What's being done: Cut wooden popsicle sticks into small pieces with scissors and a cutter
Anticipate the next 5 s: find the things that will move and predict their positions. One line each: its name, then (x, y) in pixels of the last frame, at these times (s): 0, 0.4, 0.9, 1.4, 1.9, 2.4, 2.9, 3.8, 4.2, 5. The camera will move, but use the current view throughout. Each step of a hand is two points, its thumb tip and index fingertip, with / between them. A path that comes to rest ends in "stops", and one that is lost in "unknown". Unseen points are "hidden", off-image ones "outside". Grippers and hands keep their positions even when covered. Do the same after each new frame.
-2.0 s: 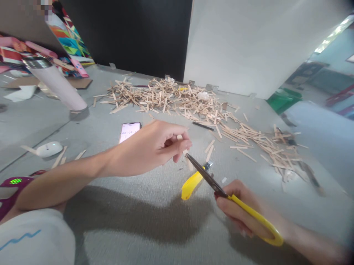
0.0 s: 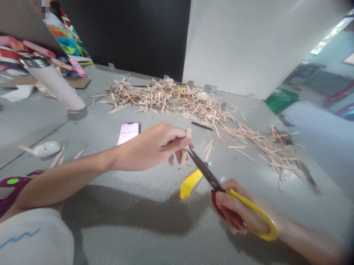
scissors with red and yellow handles: (219, 188) (219, 189) (216, 190) (216, 191) (221, 188) (219, 189) (215, 189) (215, 185) (213, 185) (211, 184)
left hand: (194, 142)/(193, 155) (193, 143)/(191, 158) (193, 147)/(187, 164) (193, 148)/(186, 164) (195, 143)/(186, 159) (190, 136)/(188, 152) (194, 144)/(187, 161) (193, 143)/(183, 159) (193, 141)/(181, 160) (191, 148)/(177, 163)
right hand: (211, 192)/(232, 221) (210, 191)/(233, 219) (206, 195)/(224, 216) (206, 196)/(230, 218) (218, 189)/(238, 224) (221, 193)/(233, 225) (212, 190)/(227, 224) (211, 188)/(236, 221) (211, 185)/(224, 219) (201, 194)/(227, 214)

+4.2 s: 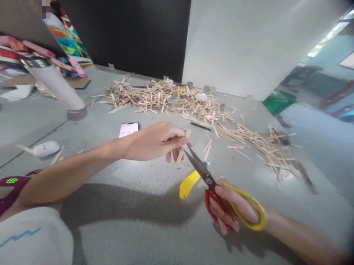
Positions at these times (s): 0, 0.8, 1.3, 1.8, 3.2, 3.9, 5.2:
scissors with red and yellow handles: (212, 184) (209, 184) (215, 172) (226, 171) (237, 164) (230, 152) (227, 177)
notched wooden popsicle stick: (184, 146) (181, 151) (190, 133) (193, 114) (210, 173) (211, 157) (208, 159)
left hand: (192, 141)/(181, 159) (191, 147)/(177, 163) (190, 135)/(185, 146) (186, 113)/(185, 136) (212, 171)/(206, 177) (175, 139)/(180, 136) (205, 171)/(203, 171)
right hand: (210, 184)/(223, 217) (200, 193)/(225, 213) (214, 173)/(231, 203) (226, 169)/(236, 202) (216, 171)/(221, 188) (214, 156)/(225, 178) (219, 174)/(223, 182)

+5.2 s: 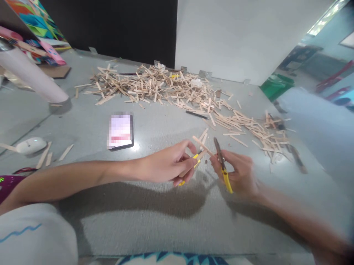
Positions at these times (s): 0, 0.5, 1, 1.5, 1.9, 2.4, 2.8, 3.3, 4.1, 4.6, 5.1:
scissors with red and yellow handles: (222, 163) (219, 166) (214, 165) (204, 164) (200, 168) (233, 136) (223, 140) (217, 175) (217, 180) (220, 178) (224, 183)
notched wooden popsicle stick: (204, 146) (208, 152) (205, 153) (203, 150) (202, 151) (209, 136) (201, 135) (181, 116) (184, 124) (185, 124) (185, 116)
left hand: (200, 159)/(198, 158) (199, 167)/(206, 150) (197, 165)/(202, 154) (204, 166)/(201, 153) (196, 173)/(201, 155) (186, 146)/(189, 140) (213, 136)/(211, 143) (201, 131)/(198, 112) (190, 145)/(204, 112) (193, 136)/(209, 131) (200, 138)/(187, 137)
right hand: (215, 161)/(218, 168) (216, 162)/(220, 170) (215, 163)/(218, 171) (212, 165)/(210, 172) (206, 166)/(206, 173) (215, 141)/(218, 159) (210, 147)/(209, 164) (220, 193)/(213, 203) (208, 188)/(222, 208) (215, 183)/(230, 215) (230, 198)/(222, 201)

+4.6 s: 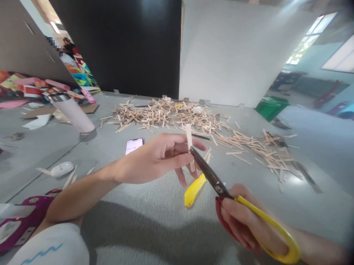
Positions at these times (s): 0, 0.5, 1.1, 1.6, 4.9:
scissors with red and yellow handles: (223, 193) (228, 198) (228, 196) (226, 195) (198, 179)
notched wooden popsicle stick: (190, 147) (190, 142) (186, 145) (189, 139) hidden
left hand: (196, 156)/(208, 152) (202, 157)/(192, 157) (191, 152)/(191, 152) (195, 139)/(193, 149) unknown
right hand: (218, 196)/(238, 233) (232, 209)/(229, 218) (229, 202)/(232, 215) (222, 204)/(232, 220) (191, 186)/(202, 183)

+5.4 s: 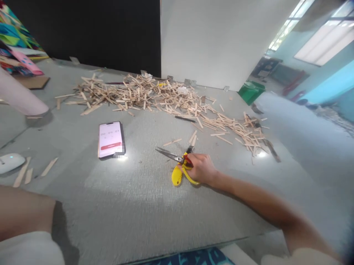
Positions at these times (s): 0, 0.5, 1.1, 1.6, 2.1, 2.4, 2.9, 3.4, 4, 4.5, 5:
scissors with red and yellow handles: (183, 160) (182, 160) (219, 129) (224, 131) stops
yellow utility cutter: (178, 172) (178, 172) (178, 172) (178, 172) (181, 165) (194, 153) (202, 142) (203, 141) (201, 141) (213, 133) (213, 133)
plain wooden popsicle stick: (193, 137) (193, 137) (193, 137) (192, 135) (185, 133) (184, 142) (182, 160) (175, 165) (176, 166) (184, 178) (182, 171)
right hand: (177, 165)/(186, 164) (177, 163)/(185, 162) (214, 133)/(223, 137) (220, 133)/(222, 128) (186, 162)/(178, 158) (197, 149)/(192, 146) (204, 143)/(201, 137) (207, 144)/(202, 135) (210, 142)/(205, 136) (204, 126)/(202, 127) unknown

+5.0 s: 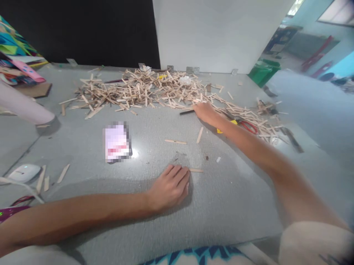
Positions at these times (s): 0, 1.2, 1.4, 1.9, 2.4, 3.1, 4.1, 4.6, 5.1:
black pen: hidden (208, 157) (208, 159) (209, 157) (209, 157) (209, 157) (215, 151) (210, 156) (209, 156)
plain wooden popsicle stick: (191, 170) (186, 164) stops

